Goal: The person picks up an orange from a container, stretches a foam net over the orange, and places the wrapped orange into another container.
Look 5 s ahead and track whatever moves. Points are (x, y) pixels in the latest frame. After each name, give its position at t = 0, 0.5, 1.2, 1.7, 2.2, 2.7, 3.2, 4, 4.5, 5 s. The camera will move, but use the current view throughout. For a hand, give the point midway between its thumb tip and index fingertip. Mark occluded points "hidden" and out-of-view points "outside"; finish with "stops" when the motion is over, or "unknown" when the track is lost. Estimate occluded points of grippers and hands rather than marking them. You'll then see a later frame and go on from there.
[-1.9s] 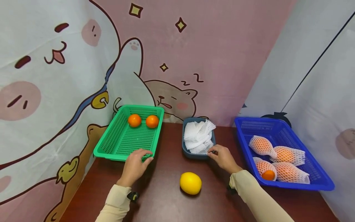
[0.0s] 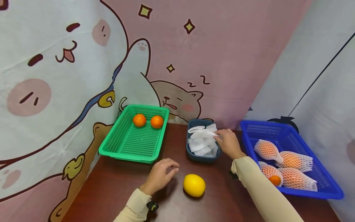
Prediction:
white foam net: (206, 134) (217, 142) (202, 153) (197, 159) (197, 159) (194, 165) (195, 160) (196, 158) (198, 160) (200, 160)
left hand: (183, 169) (184, 168) (191, 149) (190, 154) (191, 157) (195, 155) (195, 155) (195, 155) (199, 156) (199, 156)
right hand: (218, 136) (219, 135) (211, 150) (205, 159) (204, 154) (198, 161) (205, 160) (202, 157) (203, 160) (203, 157)

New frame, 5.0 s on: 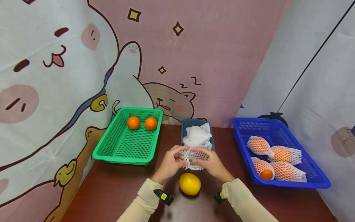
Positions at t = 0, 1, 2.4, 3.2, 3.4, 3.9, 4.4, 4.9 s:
yellow citrus fruit: (190, 184) (190, 184) (187, 159) (195, 158) (192, 159) (190, 159) stops
white foam net: (194, 158) (202, 155) (203, 156) (207, 159) (205, 160) (202, 162) (201, 159) (198, 158)
left hand: (193, 155) (195, 171) (190, 158) (198, 157) (196, 157) (195, 158) (192, 156) (189, 155)
right hand: (196, 155) (204, 153) (204, 156) (202, 157) (200, 159) (197, 160) (201, 156) (198, 159)

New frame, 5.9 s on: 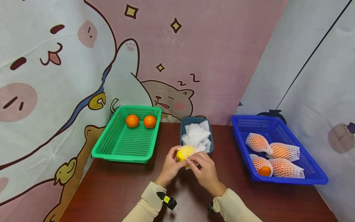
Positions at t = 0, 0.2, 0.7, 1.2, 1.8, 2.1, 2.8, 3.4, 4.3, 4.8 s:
right hand: (191, 161) (190, 162) (199, 155) (199, 153) (200, 153) (199, 154) (198, 158) (206, 147) (204, 153) (203, 153)

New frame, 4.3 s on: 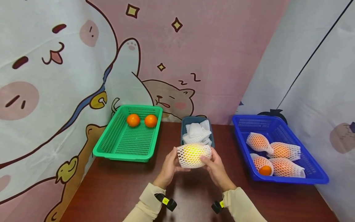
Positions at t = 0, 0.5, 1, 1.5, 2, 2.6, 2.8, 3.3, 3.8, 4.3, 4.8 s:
yellow citrus fruit: (192, 155) (191, 155) (190, 156) (194, 156) (198, 155) (195, 159) (197, 160) (219, 147) (262, 128) (255, 137) (257, 131)
white foam net: (194, 155) (192, 156) (191, 157) (195, 157) (199, 156) (196, 160) (198, 161) (219, 148) (261, 128) (254, 138) (256, 132)
left hand: (186, 148) (193, 153) (190, 154) (181, 151) (179, 151) (192, 158) (195, 159) (188, 154) (176, 157) stops
right hand: (205, 152) (203, 152) (201, 155) (206, 156) (210, 155) (204, 160) (205, 159) (226, 145) (271, 126) (262, 134) (267, 128)

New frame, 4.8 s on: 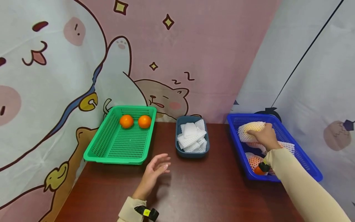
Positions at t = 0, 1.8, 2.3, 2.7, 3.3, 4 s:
yellow citrus fruit: (252, 131) (252, 146) stops
white foam net: (251, 132) (251, 146) (255, 147) stops
left hand: (171, 161) (173, 163) (164, 156) (153, 144) (149, 116) (146, 120)
right hand: (262, 127) (260, 142) (258, 122) (230, 128) (214, 146) (205, 155)

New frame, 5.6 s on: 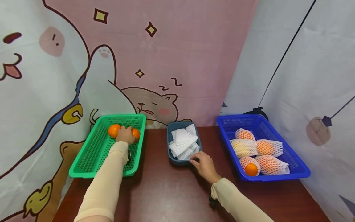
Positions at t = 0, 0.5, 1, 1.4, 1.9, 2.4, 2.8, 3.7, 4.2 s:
orange: (134, 134) (133, 137) (130, 133) (133, 129) (143, 133) (161, 150) (172, 168) (172, 187) (171, 187)
left hand: (137, 132) (138, 135) (136, 131) (138, 125) (148, 129) (168, 147) (179, 165) (179, 184) (179, 183)
right hand: (194, 161) (194, 161) (194, 161) (194, 161) (194, 161) (194, 161) (194, 161) (190, 140) (189, 140)

